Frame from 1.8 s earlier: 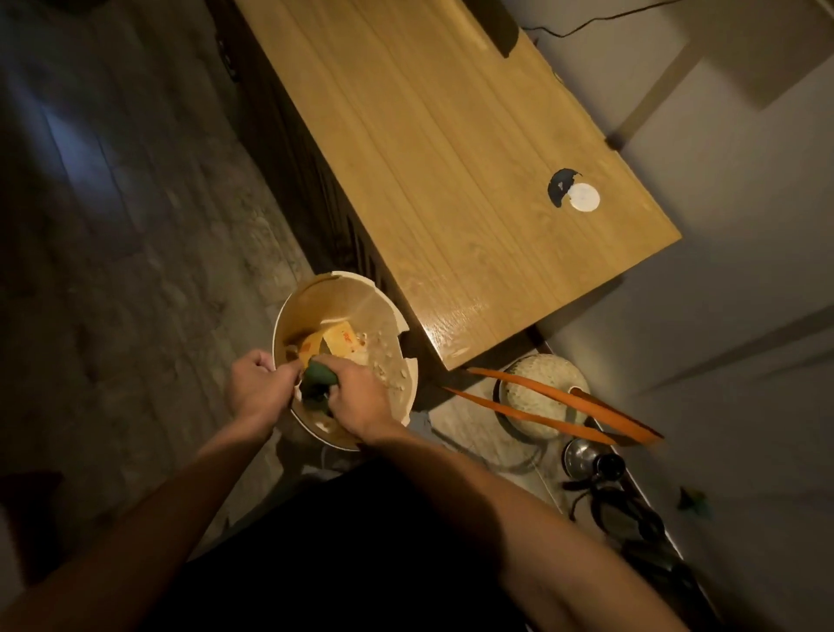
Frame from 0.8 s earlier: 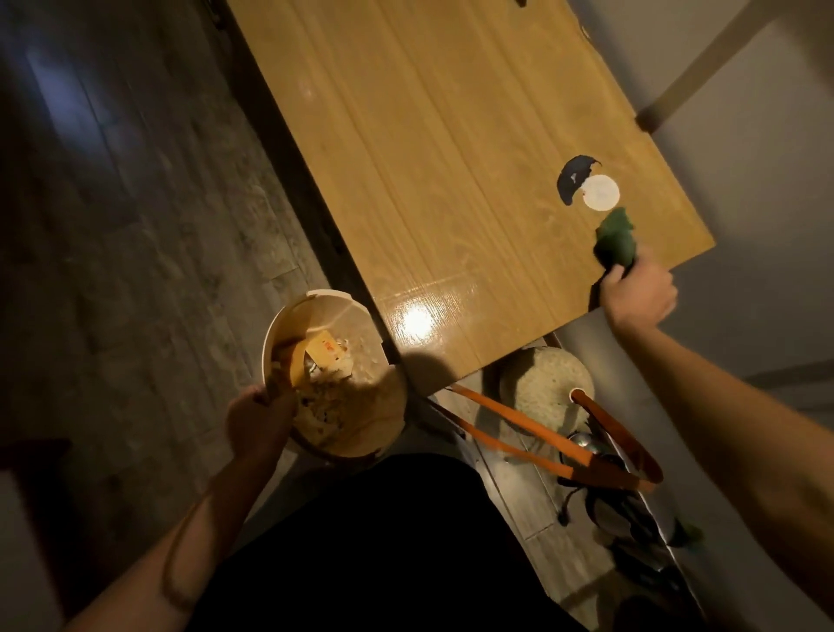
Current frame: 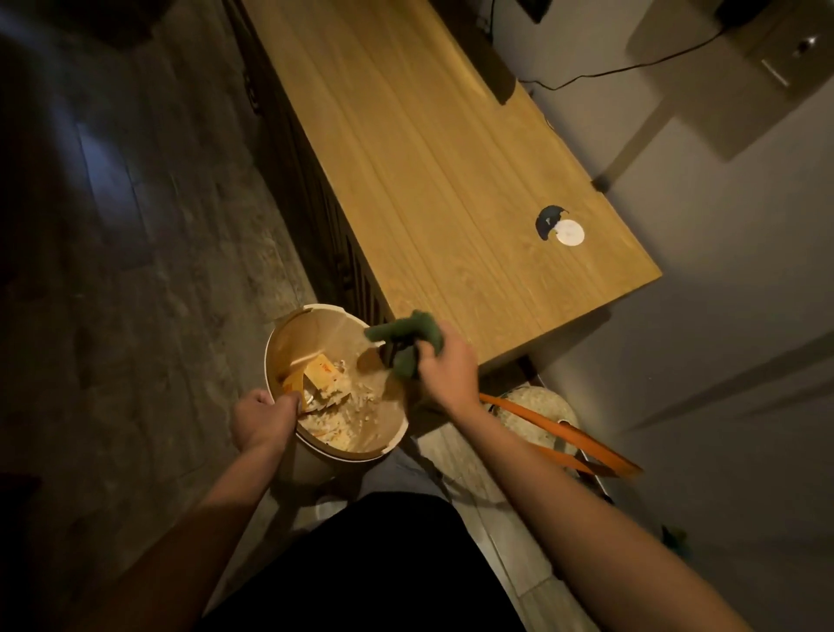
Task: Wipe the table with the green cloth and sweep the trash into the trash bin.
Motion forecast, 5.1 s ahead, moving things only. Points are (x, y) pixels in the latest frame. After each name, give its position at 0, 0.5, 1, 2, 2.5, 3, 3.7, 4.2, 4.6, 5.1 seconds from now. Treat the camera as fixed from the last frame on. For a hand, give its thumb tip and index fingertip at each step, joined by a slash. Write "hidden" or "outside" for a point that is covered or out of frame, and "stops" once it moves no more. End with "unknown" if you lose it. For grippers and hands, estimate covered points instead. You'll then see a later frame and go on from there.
beige round trash bin: (336, 382) (324, 344) (327, 330) (185, 238) (183, 167) (170, 127) (196, 135) (227, 172) stops
green cloth: (409, 339) (559, 247) (401, 288) (241, 203) (224, 135) (196, 104) (208, 125) (235, 156) (229, 157) (173, 88)
left hand: (294, 402)/(282, 409) (285, 357)/(277, 372) (292, 332)/(283, 346) (142, 260)/(125, 266) (148, 176)/(144, 187) (146, 142)/(142, 148) (176, 151)/(170, 146) (209, 192)/(206, 194) (206, 199)/(200, 197) (155, 113)/(164, 120)
right hand: (421, 342)/(421, 318) (566, 259)/(576, 239) (397, 308)/(403, 263) (246, 193)/(249, 178) (224, 122)/(230, 119) (193, 95)/(201, 96) (207, 120)/(215, 120) (234, 152)/(241, 150) (228, 154)/(234, 151) (178, 93)/(175, 79)

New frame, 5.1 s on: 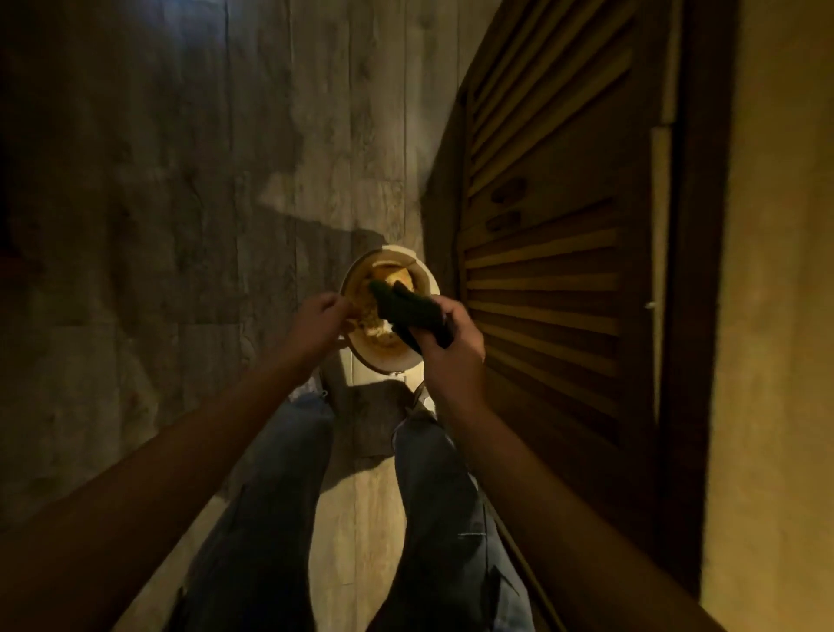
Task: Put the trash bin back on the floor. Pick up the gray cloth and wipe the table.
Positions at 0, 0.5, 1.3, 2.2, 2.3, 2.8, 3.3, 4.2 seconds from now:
green cloth: (412, 311) (556, 267) hidden outside outside (794, 74) (788, 65) (788, 65)
left hand: (350, 306)/(359, 312) (491, 85)/(529, 8) unknown
right hand: (417, 328)/(424, 298) (625, 326)/(644, 190) unknown

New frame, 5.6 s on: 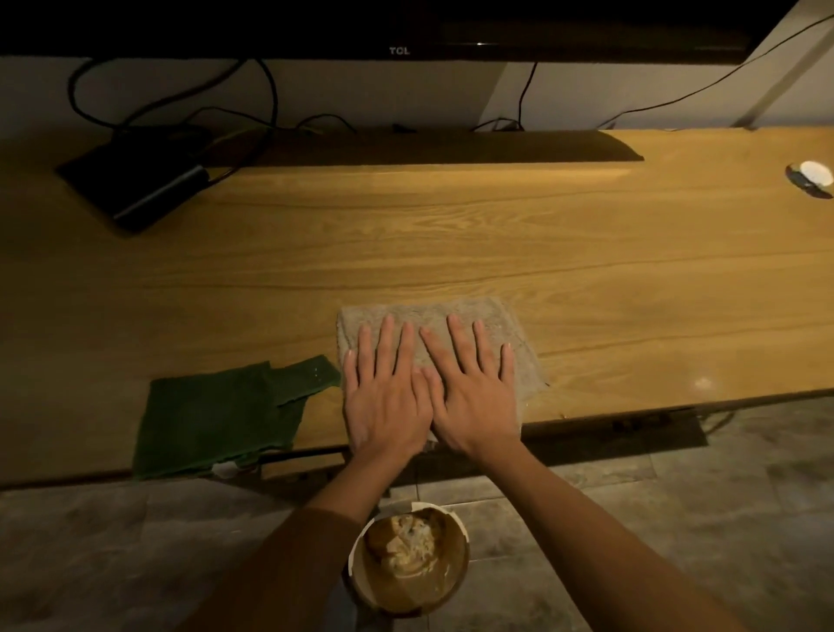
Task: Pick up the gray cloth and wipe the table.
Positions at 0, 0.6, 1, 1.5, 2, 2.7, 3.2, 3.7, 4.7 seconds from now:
gray cloth: (435, 365) (432, 265) (433, 193) (445, 209) (516, 327) (539, 353) (523, 278) (495, 189) (569, 272)
left hand: (417, 365)/(402, 323) (418, 241)/(395, 207) (416, 163)/(402, 171) (433, 192)/(420, 164) (510, 324)/(489, 283) (530, 329)/(510, 294) (516, 247)/(494, 218) (484, 168)/(463, 169) (569, 258)/(547, 226)
right hand: (430, 368)/(433, 326) (429, 245)/(431, 215) (433, 164)/(440, 163) (443, 192)/(445, 168) (525, 326)/(519, 288) (544, 332)/(545, 296) (528, 248)/(527, 218) (506, 161)/(503, 166) (584, 259)/(579, 229)

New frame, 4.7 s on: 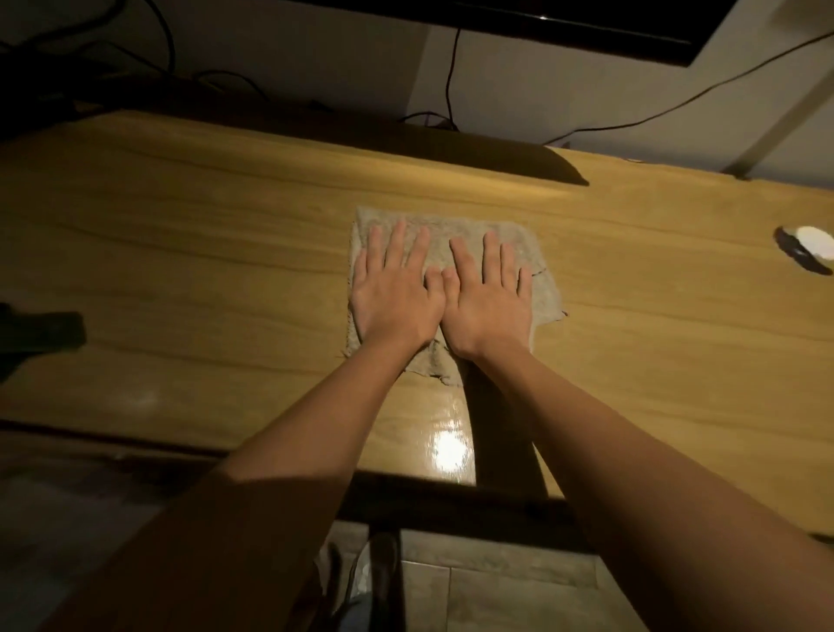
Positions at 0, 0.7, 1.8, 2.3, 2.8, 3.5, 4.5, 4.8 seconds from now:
gray cloth: (447, 287) (498, 409) (520, 190) (531, 224) (600, 403) (627, 405) (614, 196) (624, 207)
left hand: (432, 264)/(420, 223) (476, 385)/(466, 333) (505, 169)/(481, 178) (531, 189)/(519, 160) (602, 378)/(584, 322) (625, 364)/(610, 313) (611, 157)/(597, 132) (625, 180)/(610, 150)
right hand: (450, 269)/(461, 236) (503, 399)/(521, 349) (534, 168)/(533, 184) (548, 196)/(556, 172) (621, 388)/(634, 343) (651, 379)/(666, 334) (636, 168)/(642, 145) (645, 185)/(652, 161)

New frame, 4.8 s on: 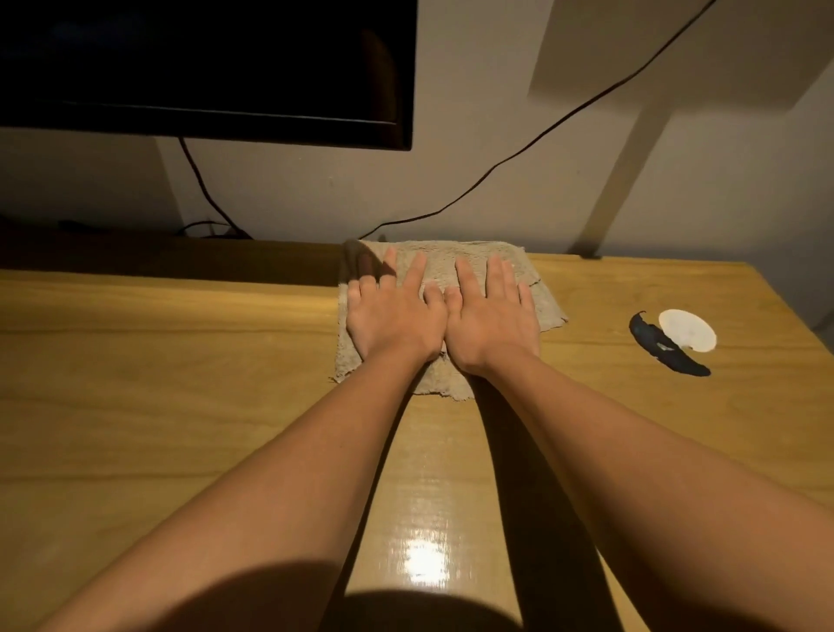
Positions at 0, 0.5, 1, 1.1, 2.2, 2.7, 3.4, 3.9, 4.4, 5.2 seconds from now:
gray cloth: (443, 310) (504, 504) outside outside (542, 308) (564, 340) outside (782, 595) (712, 346) (741, 359)
left hand: (431, 280)/(416, 246) (500, 473)/(473, 399) outside outside/(547, 611) (532, 270)/(516, 238) (562, 316)/(536, 275) outside (782, 545)/(740, 458) (720, 311)/(692, 270) (763, 339)/(732, 296)
right hand: (454, 285)/(467, 253) (529, 484)/(544, 416) outside outside/(653, 631) (560, 277)/(567, 248) (582, 321)/(591, 284) outside (826, 568)/(833, 490) (745, 318)/(750, 286) (793, 350)/(799, 315)

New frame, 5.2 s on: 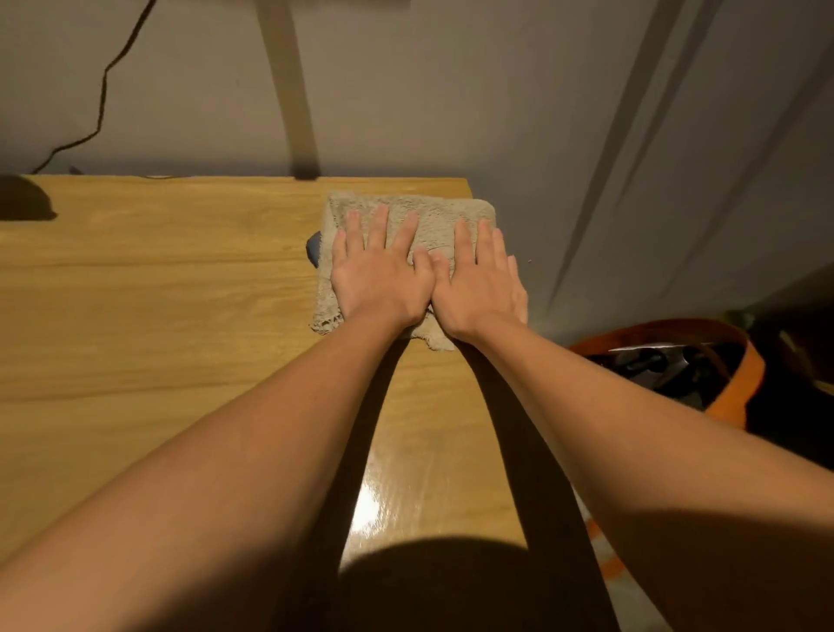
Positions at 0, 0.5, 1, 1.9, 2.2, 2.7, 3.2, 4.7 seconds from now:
gray cloth: (414, 266) (431, 414) (449, 559) (490, 630) outside outside outside hidden
left hand: (420, 244)/(409, 207) (433, 396)/(410, 338) (454, 569)/(420, 478) (406, 606)/(415, 533) outside/(420, 624) outside unknown
right hand: (443, 252)/(468, 221) (462, 403)/(490, 341) (487, 574)/(521, 478) (565, 576)/(533, 517) outside/(554, 594) outside outside unknown

